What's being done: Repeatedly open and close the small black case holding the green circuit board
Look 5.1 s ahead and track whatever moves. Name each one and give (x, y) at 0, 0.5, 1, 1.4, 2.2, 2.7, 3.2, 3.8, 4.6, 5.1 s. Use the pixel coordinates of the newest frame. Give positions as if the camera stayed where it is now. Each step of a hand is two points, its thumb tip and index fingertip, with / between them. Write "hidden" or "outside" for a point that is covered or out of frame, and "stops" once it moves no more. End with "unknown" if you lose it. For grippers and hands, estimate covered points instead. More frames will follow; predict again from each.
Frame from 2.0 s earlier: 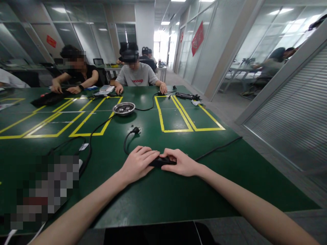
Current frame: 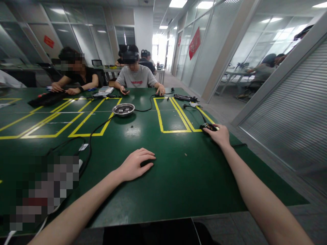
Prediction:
black case bottom half: (205, 129) (205, 130) (178, 138) (158, 177) (157, 168) (157, 168) (157, 168) (157, 165) (155, 163) (154, 163)
black case lid: (205, 125) (204, 126) (178, 134) (152, 166) (156, 154) (155, 149) (152, 148) stops
green circuit board with power cord: (209, 127) (209, 128) (182, 136) (158, 172) (160, 162) (155, 159) (153, 157) (154, 163) stops
left hand: (153, 164)/(157, 161) (153, 164)/(157, 161) (152, 163)/(157, 159) (160, 178)/(160, 163) (153, 172)/(156, 161) (153, 162)/(155, 155) (144, 158)/(146, 157) (146, 165)/(145, 166) (145, 160)/(144, 164) (143, 158)/(144, 161)
right hand: (205, 128)/(210, 126) (205, 130)/(208, 127) (182, 139)/(179, 135) (163, 173)/(154, 170) (168, 162)/(168, 162) (163, 158)/(162, 158) (161, 156)/(160, 156) (162, 163)/(163, 163) (163, 160)/(161, 162) (163, 159)/(162, 161)

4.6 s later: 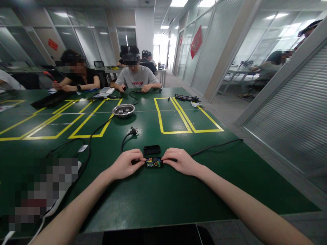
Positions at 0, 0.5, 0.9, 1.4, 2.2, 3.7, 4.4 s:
black case lid: (152, 150) (152, 150) (152, 151) (153, 152) (153, 154) (156, 162) (156, 164)
left hand: (144, 162)/(144, 166) (142, 160)/(143, 163) (145, 153)/(145, 152) (144, 153)/(144, 153) (143, 154)/(143, 157) (155, 169)/(151, 164) (157, 171)/(154, 165)
right hand: (162, 162)/(161, 164) (163, 161)/(162, 163) (162, 153)/(160, 151) (161, 153)/(162, 153) (163, 155)/(162, 156) (159, 168)/(157, 161) (158, 167)/(154, 161)

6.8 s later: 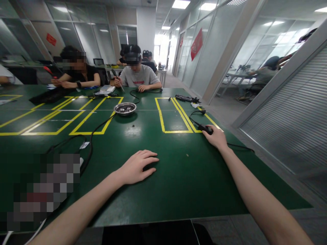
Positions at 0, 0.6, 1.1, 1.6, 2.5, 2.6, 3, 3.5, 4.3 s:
black case bottom half: (205, 130) (208, 135) (207, 130) (205, 132) (165, 175) (163, 175) (160, 169) stops
black case lid: (205, 128) (211, 127) (208, 126) (206, 127) (158, 151) (157, 151) (157, 151) (155, 148) (155, 148)
green circuit board with power cord: (205, 129) (207, 132) (211, 130) (210, 131) (161, 161) (160, 162) (160, 162) (156, 161) (156, 160)
left hand: (155, 170)/(160, 162) (154, 169)/(159, 163) (154, 169)/(158, 163) (154, 169)/(159, 164) (154, 172)/(157, 158) (153, 171)/(156, 157) (151, 165)/(156, 157) (150, 166)/(155, 159) (151, 164)/(159, 155)
right hand: (203, 131)/(205, 126) (215, 125)/(214, 127) (205, 130)/(209, 129) (203, 132)/(206, 129) (162, 166)/(157, 157) (161, 166)/(157, 158) (168, 163)/(169, 160) (165, 160)/(167, 161) (164, 159)/(166, 160)

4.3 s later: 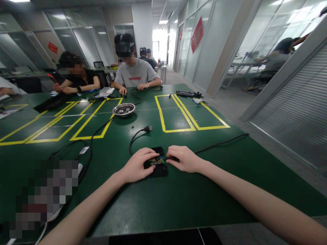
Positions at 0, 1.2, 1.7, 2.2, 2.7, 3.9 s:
black case bottom half: (159, 171) (156, 168) (157, 167) (154, 168) (157, 162) (157, 162)
left hand: (153, 166)/(161, 156) (144, 167)/(146, 168) (145, 166)/(147, 167) (145, 166)/(144, 170) (146, 158)/(147, 159) (147, 153)/(146, 155)
right hand: (167, 160)/(168, 161) (166, 164)/(165, 163) (165, 160)/(167, 164) (164, 162)/(167, 165) (164, 153)/(164, 151) (164, 152)/(165, 153)

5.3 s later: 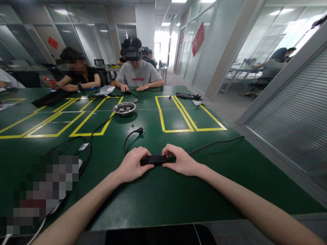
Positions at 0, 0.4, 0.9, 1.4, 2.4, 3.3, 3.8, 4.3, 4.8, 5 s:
black case bottom half: (158, 163) (159, 162) (164, 161) (157, 163) (177, 138) (207, 128) (207, 127) (204, 128) (166, 158) (158, 180)
black case lid: (158, 159) (159, 158) (164, 158) (157, 159) (177, 135) (209, 122) (208, 124) (203, 125) (171, 150) (150, 167)
green circuit board with power cord: (158, 161) (159, 160) (164, 160) (157, 161) (177, 136) (205, 126) (210, 126) (208, 126) (166, 155) (158, 170)
left hand: (153, 165)/(150, 160) (157, 165)/(157, 160) (156, 167)/(164, 154) (158, 166)/(158, 156) (155, 163)/(160, 145) (153, 166)/(159, 160) (153, 167)/(159, 160) (153, 167)/(160, 160) (155, 166)/(158, 155) (156, 175)/(158, 163)
right hand: (164, 165)/(162, 157) (160, 165)/(158, 160) (163, 151)/(161, 157) (162, 164)/(158, 158) (177, 139)/(176, 136) (211, 123)/(210, 124) (203, 126)/(208, 126) (204, 128)/(206, 124) (166, 161)/(160, 151) (159, 177)/(153, 167)

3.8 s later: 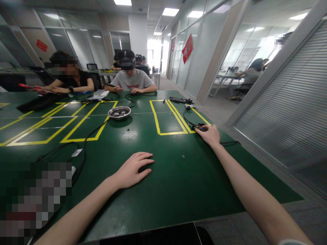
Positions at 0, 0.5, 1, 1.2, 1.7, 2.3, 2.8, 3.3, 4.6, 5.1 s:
black case bottom half: (199, 129) (196, 130) (162, 160) (155, 182) (154, 179) (154, 179) (154, 179) (153, 179) (152, 184) (150, 166)
black case lid: (200, 126) (195, 127) (167, 152) (146, 170) (155, 161) (151, 157) (149, 152) stops
green circuit board with power cord: (202, 128) (200, 128) (162, 158) (155, 173) (157, 171) (152, 165) (150, 161) (150, 166) (152, 183) (150, 164)
left hand: (150, 170)/(155, 163) (150, 170)/(156, 163) (151, 170)/(154, 158) (152, 178)/(154, 166) (148, 182)/(155, 163) (150, 175)/(153, 156) (146, 165)/(148, 155) (147, 171)/(147, 157) (142, 183)/(143, 183) (141, 165)/(143, 167)
right hand: (195, 129)/(200, 128) (197, 130)/(198, 126) (162, 164)/(156, 154) (156, 180)/(149, 170) (169, 169)/(173, 170) (163, 166)/(166, 166) (162, 162)/(165, 163) (158, 176)/(162, 161) (164, 173)/(168, 176) (161, 160)/(160, 162)

